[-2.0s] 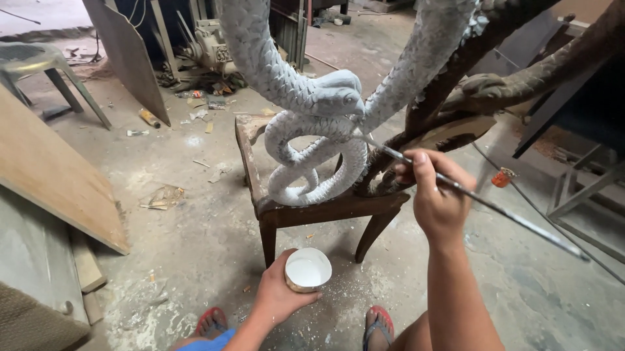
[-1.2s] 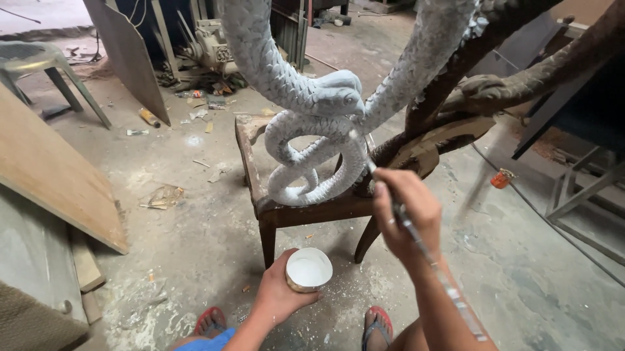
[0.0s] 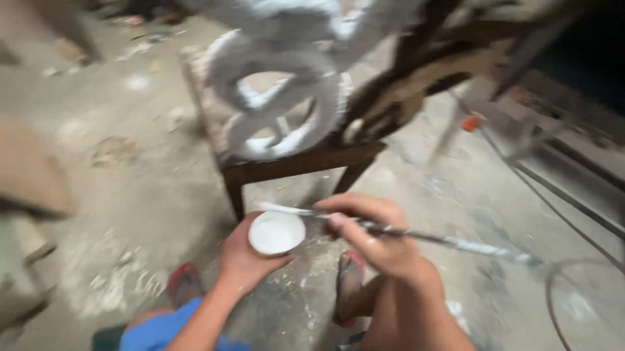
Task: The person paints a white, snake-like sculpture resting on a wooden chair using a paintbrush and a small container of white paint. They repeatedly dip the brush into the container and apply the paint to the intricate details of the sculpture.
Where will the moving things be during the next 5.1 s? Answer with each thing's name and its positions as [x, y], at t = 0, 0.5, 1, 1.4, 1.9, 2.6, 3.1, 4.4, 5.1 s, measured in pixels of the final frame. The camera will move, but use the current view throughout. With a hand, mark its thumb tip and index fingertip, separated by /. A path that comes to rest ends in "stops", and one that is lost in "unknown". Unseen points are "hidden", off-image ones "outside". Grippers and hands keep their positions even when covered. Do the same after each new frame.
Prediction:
small cup of white paint: [276, 235] [285, 233] [276, 226] [263, 220] stops
long thin paintbrush: [400, 233] [342, 206] [397, 192] [391, 158] [373, 134] [371, 136] [367, 133] [350, 129] [350, 128]
left hand: [292, 258]/[268, 216] [295, 256]/[277, 212] [287, 252]/[265, 209] [280, 242]/[251, 201] stops
right hand: [331, 219]/[319, 210] [295, 216]/[296, 220] [351, 195]/[346, 202] [358, 136]/[345, 129] [327, 111]/[312, 112] [330, 115]/[316, 114] [328, 107]/[312, 105] [320, 107]/[303, 107] [321, 101]/[301, 103]

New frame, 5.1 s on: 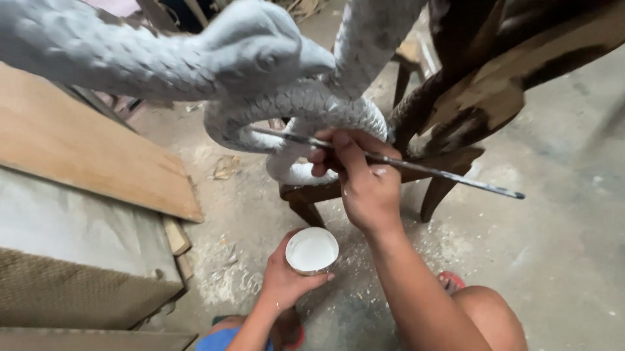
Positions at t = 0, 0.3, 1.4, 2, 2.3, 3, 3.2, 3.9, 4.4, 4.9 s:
long thin paintbrush: [383, 160] [386, 160] [416, 185] [390, 233] [377, 223] [391, 206] [369, 229] [380, 272] [389, 251] [424, 240]
left hand: [331, 275]/[307, 233] [332, 275]/[309, 233] [329, 271]/[305, 229] [325, 285]/[304, 239] [327, 283]/[306, 236] [325, 287]/[303, 237] [325, 289]/[304, 238] [320, 286]/[299, 236] [321, 288]/[298, 241] [313, 280]/[285, 236]
right hand: [339, 133]/[320, 137] [350, 137]/[329, 140] [372, 166]/[353, 165] [327, 242]/[334, 250] [343, 190]/[340, 201] [292, 164]/[301, 179] [295, 181]/[298, 185] [306, 263]/[300, 263] [323, 264]/[322, 260] [421, 246]/[416, 223]

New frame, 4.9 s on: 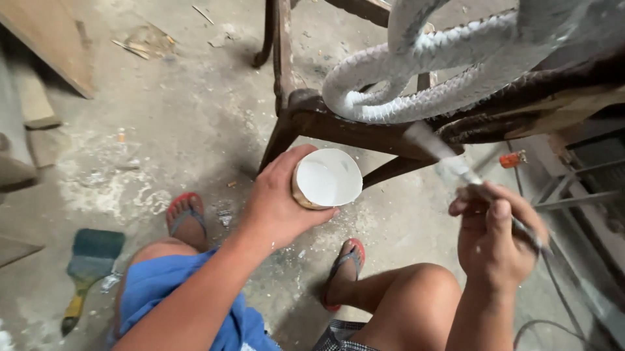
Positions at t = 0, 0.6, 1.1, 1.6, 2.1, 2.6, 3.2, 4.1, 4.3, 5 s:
long thin paintbrush: [498, 203] [460, 134] [445, 126] [422, 121] [413, 128] [428, 136] [451, 179] [486, 216] [489, 221] [429, 139]
left hand: [333, 212]/[316, 154] [335, 216]/[320, 153] [334, 218]/[321, 154] [334, 218]/[318, 153] [324, 214]/[307, 149] [324, 216]/[311, 155] [325, 215]/[308, 152] [337, 218]/[322, 157] [335, 218]/[324, 159] [322, 207]/[306, 145]
right hand: [497, 208]/[489, 187] [440, 145]/[442, 119] [416, 140]/[427, 115] [392, 134]/[420, 96] [383, 147]/[394, 114] [395, 151]/[423, 111] [448, 174]/[439, 154] [447, 195]/[431, 203] [465, 202]/[448, 205] [397, 140]/[413, 120]

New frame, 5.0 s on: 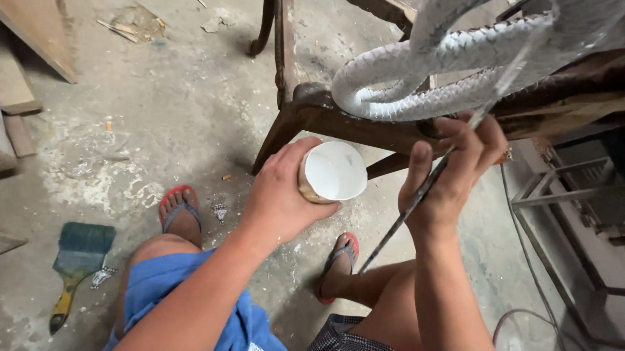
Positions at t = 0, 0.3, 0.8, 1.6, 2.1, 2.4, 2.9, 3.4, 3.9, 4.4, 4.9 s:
small cup of white paint: [332, 173] [330, 173] [331, 177] [328, 176] [328, 177] [322, 178] [316, 177] [314, 176] [315, 177] [309, 176] [317, 179]
long thin paintbrush: [455, 144] [453, 139] [446, 137] [453, 153] [469, 164] [473, 190] [518, 194] [529, 231] [509, 223] [466, 208] [503, 219]
left hand: [336, 207]/[321, 144] [334, 210]/[318, 144] [334, 211]/[319, 147] [333, 212]/[316, 148] [331, 213]/[319, 150] [324, 209]/[314, 150] [324, 210]/[307, 152] [327, 208]/[308, 151] [328, 209]/[309, 153] [322, 209]/[301, 149] [330, 211]/[311, 153]
right hand: [424, 145]/[439, 125] [424, 135]/[439, 113] [417, 129]/[431, 110] [422, 146]/[439, 128] [450, 148]/[458, 121] [462, 171]/[469, 146] [522, 179]/[520, 137] [524, 179]/[532, 141] [515, 165]/[513, 125] [465, 162]/[490, 132] [513, 161]/[514, 125]

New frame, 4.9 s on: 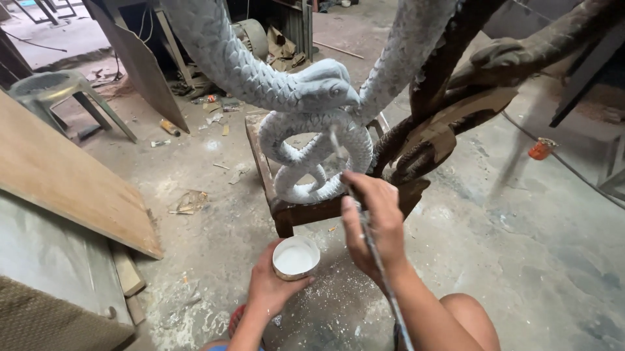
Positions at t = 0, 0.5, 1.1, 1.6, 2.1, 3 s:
small cup of white paint: [296, 259] [295, 259] [296, 259] [298, 260] [297, 259] [322, 267]
long thin paintbrush: [369, 239] [388, 231] [364, 234] [372, 236] [427, 267] [407, 280]
left hand: [313, 279]/[286, 242] [311, 280]/[285, 243] [313, 280]/[288, 243] [313, 279]/[290, 244] [312, 280]/[286, 243] [344, 287]/[312, 251]
right hand: [346, 202]/[341, 181] [370, 200]/[365, 175] [341, 206]/[341, 182] [340, 201]/[330, 179] [389, 232]/[376, 220] [391, 251]/[368, 240]

